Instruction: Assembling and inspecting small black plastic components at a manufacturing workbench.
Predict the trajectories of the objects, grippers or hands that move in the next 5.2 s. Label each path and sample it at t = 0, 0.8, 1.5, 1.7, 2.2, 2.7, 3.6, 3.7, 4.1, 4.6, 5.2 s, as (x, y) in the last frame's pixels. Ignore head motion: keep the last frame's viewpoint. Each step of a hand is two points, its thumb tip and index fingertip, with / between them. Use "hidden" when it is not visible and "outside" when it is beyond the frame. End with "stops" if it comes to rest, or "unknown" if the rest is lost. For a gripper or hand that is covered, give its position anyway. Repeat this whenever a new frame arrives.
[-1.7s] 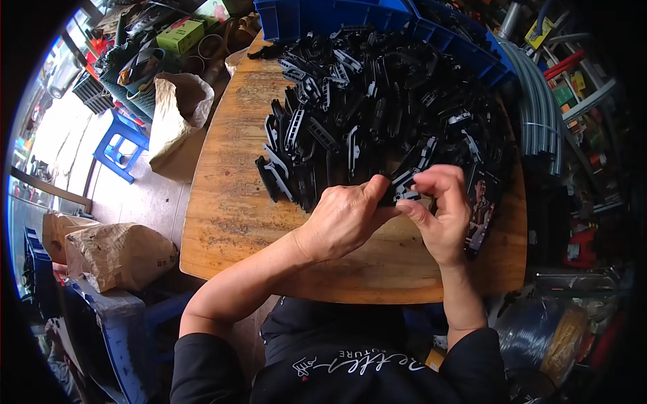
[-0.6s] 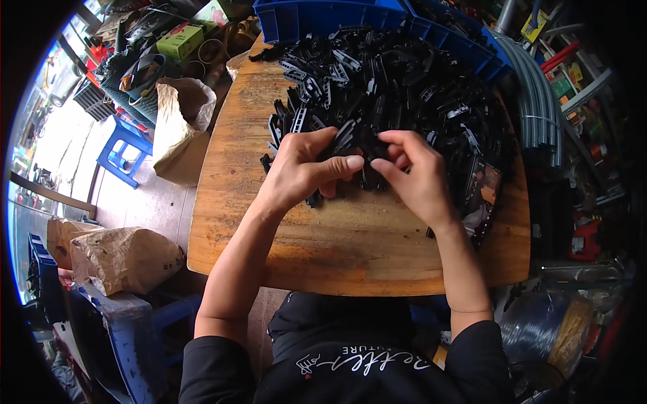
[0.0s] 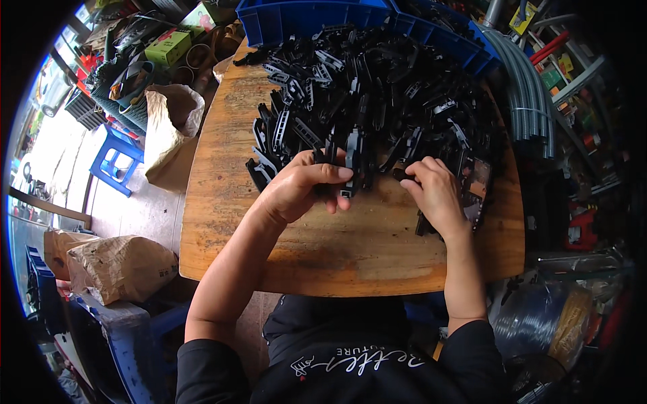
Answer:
bunch of black plastic clips: (342, 162) (371, 186) (375, 190) (375, 194) (315, 147) (364, 207) (327, 156) (329, 157) (330, 158) (351, 166) (369, 187)
left hand: (346, 175)/(355, 175) (377, 207)/(368, 186) (377, 205)/(371, 183) (381, 210)/(375, 187) (340, 169)/(349, 129) (348, 206)/(377, 179) (346, 164)/(349, 160) (348, 165)/(352, 161) (349, 170)/(351, 162) (362, 184)/(359, 176) (375, 203)/(369, 183)
right hand: (409, 182)/(414, 172) (393, 194)/(398, 177) (386, 197)/(392, 170) (389, 198)/(397, 179) (395, 164)/(385, 153) (388, 189)/(375, 189) (398, 182)/(403, 174) (403, 179)/(406, 172) (406, 168)/(401, 162) (399, 187)/(404, 167) (384, 195)/(395, 158)

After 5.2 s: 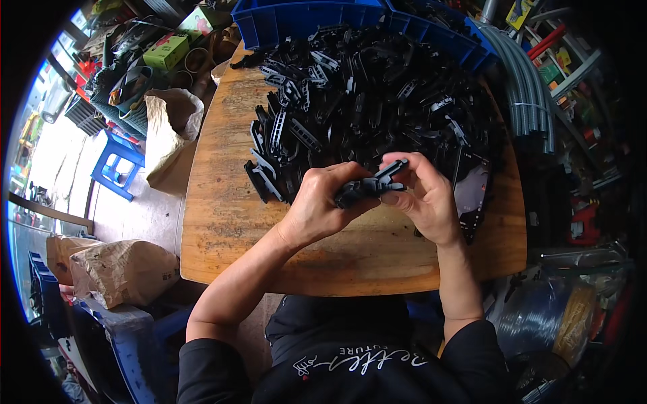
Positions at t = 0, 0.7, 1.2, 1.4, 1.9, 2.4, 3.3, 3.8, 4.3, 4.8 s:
bunch of black plastic clips: (368, 186) (375, 182) (380, 156) (412, 145) (451, 7) hidden hidden hidden hidden hidden
bunch of black plastic clips: hidden hidden hidden hidden hidden hidden (351, 166) (350, 171) (367, 168) (379, 178)
small black plastic lever: hidden hidden hidden hidden hidden hidden (389, 165) (390, 182) (387, 188) (390, 183)
left hand: (374, 202)/(368, 182) (390, 207)/(380, 185) (387, 156)/(394, 168) (407, 123)/(425, 137) (328, 40)/(347, 31) (371, 188)/(377, 185) (345, 147)/(358, 157) (358, 157)/(371, 163) (361, 175)/(363, 173) (388, 201)/(360, 191)
right hand: (383, 193)/(393, 156) (391, 208)/(384, 158) (371, 180)/(387, 135) (403, 149)/(414, 125) outside (517, 162)/(514, 150) (399, 169)/(399, 161) (394, 189)/(390, 178) (395, 192)/(385, 182) (386, 192)/(388, 175)

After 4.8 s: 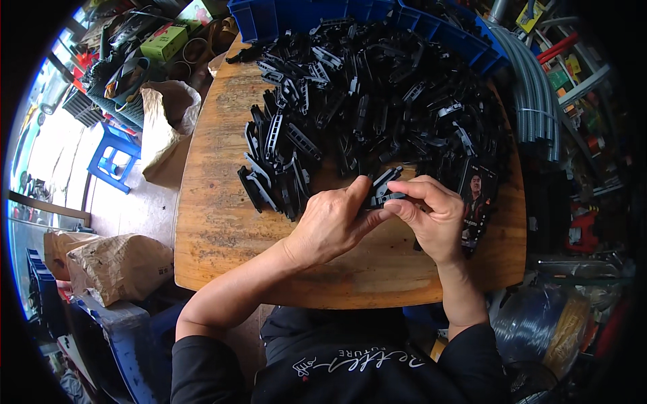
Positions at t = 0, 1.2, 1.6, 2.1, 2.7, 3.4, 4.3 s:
bunch of black plastic clips: (380, 190) (339, 154) (340, 178) (344, 171) (369, 189) (371, 193) (333, 158)
left hand: (389, 215)/(360, 202) (351, 160)/(355, 155) (363, 200)/(363, 187) (356, 191)/(356, 183) (372, 207)/(366, 187) (379, 213)/(371, 192) (356, 166)/(361, 146)
right hand: (387, 206)/(390, 188) (409, 157)/(409, 141) (385, 208)/(380, 197) (410, 158)/(416, 141) (390, 203)/(392, 182) (383, 211)/(390, 170) (433, 149)/(440, 140)

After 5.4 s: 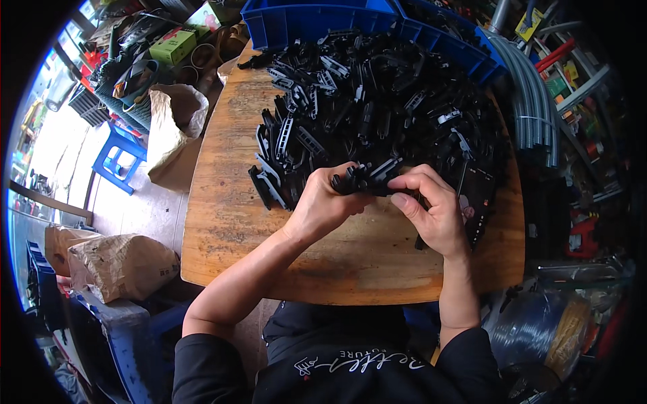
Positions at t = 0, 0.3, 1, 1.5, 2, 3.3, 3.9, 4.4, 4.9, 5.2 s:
bunch of black plastic clips: (364, 178) (373, 182) (380, 203) (385, 199) (468, 44) hidden hidden hidden hidden hidden
bunch of black plastic clips: hidden hidden hidden hidden hidden (377, 200) (362, 193) (373, 172) (387, 189) (388, 189)
left hand: (372, 194)/(370, 182) (378, 200)/(372, 181) (384, 216)/(378, 189) (394, 223)/(390, 170) (353, 172)/(345, 125) (375, 192)/(378, 183) (369, 186)/(382, 175) (372, 193)/(383, 182) (384, 210)/(373, 189) (386, 211)/(373, 191)
right hand: (393, 199)/(396, 182) (393, 195)/(400, 176) (394, 205)/(400, 182) (380, 239)/(393, 168) (453, 29)/(458, 33) (395, 199)/(392, 184) (413, 190)/(412, 174) (401, 201)/(402, 181) (394, 206)/(396, 186) (395, 203)/(396, 172)

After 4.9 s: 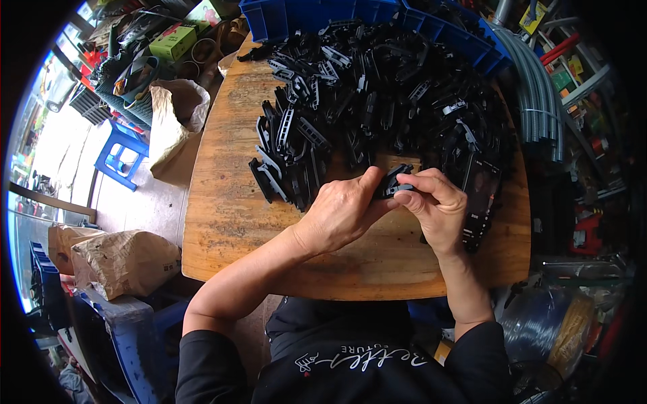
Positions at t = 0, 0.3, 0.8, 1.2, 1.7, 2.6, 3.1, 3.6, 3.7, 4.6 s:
bunch of black plastic clips: (391, 182) (392, 182) (396, 193) (380, 162) (375, 164) (375, 172) (385, 184) (388, 208) (381, 182) (388, 202)
left hand: (388, 203)/(376, 181) (390, 204)/(376, 183) (397, 215)/(378, 200) (384, 180)/(370, 179) (378, 175)/(382, 179) (381, 192)/(377, 183) (391, 204)/(378, 184) (392, 230)/(386, 209) (383, 200)/(379, 187) (357, 201)/(379, 179)
right hand: (398, 199)/(400, 178) (399, 196)/(400, 164) (400, 204)/(404, 182) (405, 169)/(410, 149) (388, 199)/(392, 187) (396, 190)/(400, 168) (393, 192)/(404, 157) (402, 220)/(411, 200) (403, 202)/(405, 181) (410, 170)/(406, 171)

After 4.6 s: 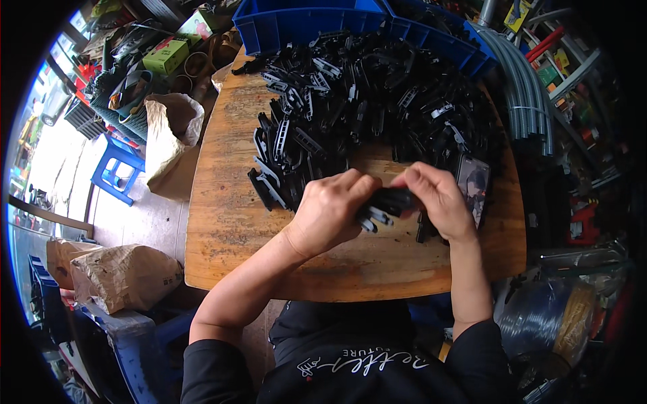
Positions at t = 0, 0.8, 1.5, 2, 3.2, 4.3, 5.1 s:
bunch of black plastic clips: (384, 205) (356, 166) (373, 178) (373, 189) (458, 8) hidden hidden
black plastic clip: hidden hidden hidden hidden hidden (363, 161) (386, 177)
left hand: (355, 206)/(375, 183) (365, 190)/(366, 184) (380, 197)/(368, 182) (379, 205)/(364, 184) (358, 167)/(359, 154) (363, 176)/(358, 176) (387, 200)/(366, 187)
right hand: (403, 173)/(399, 174) (391, 186)/(393, 166) (387, 193)/(396, 170) (388, 190)/(394, 169) outside (392, 196)/(388, 178) (395, 189)/(401, 175)

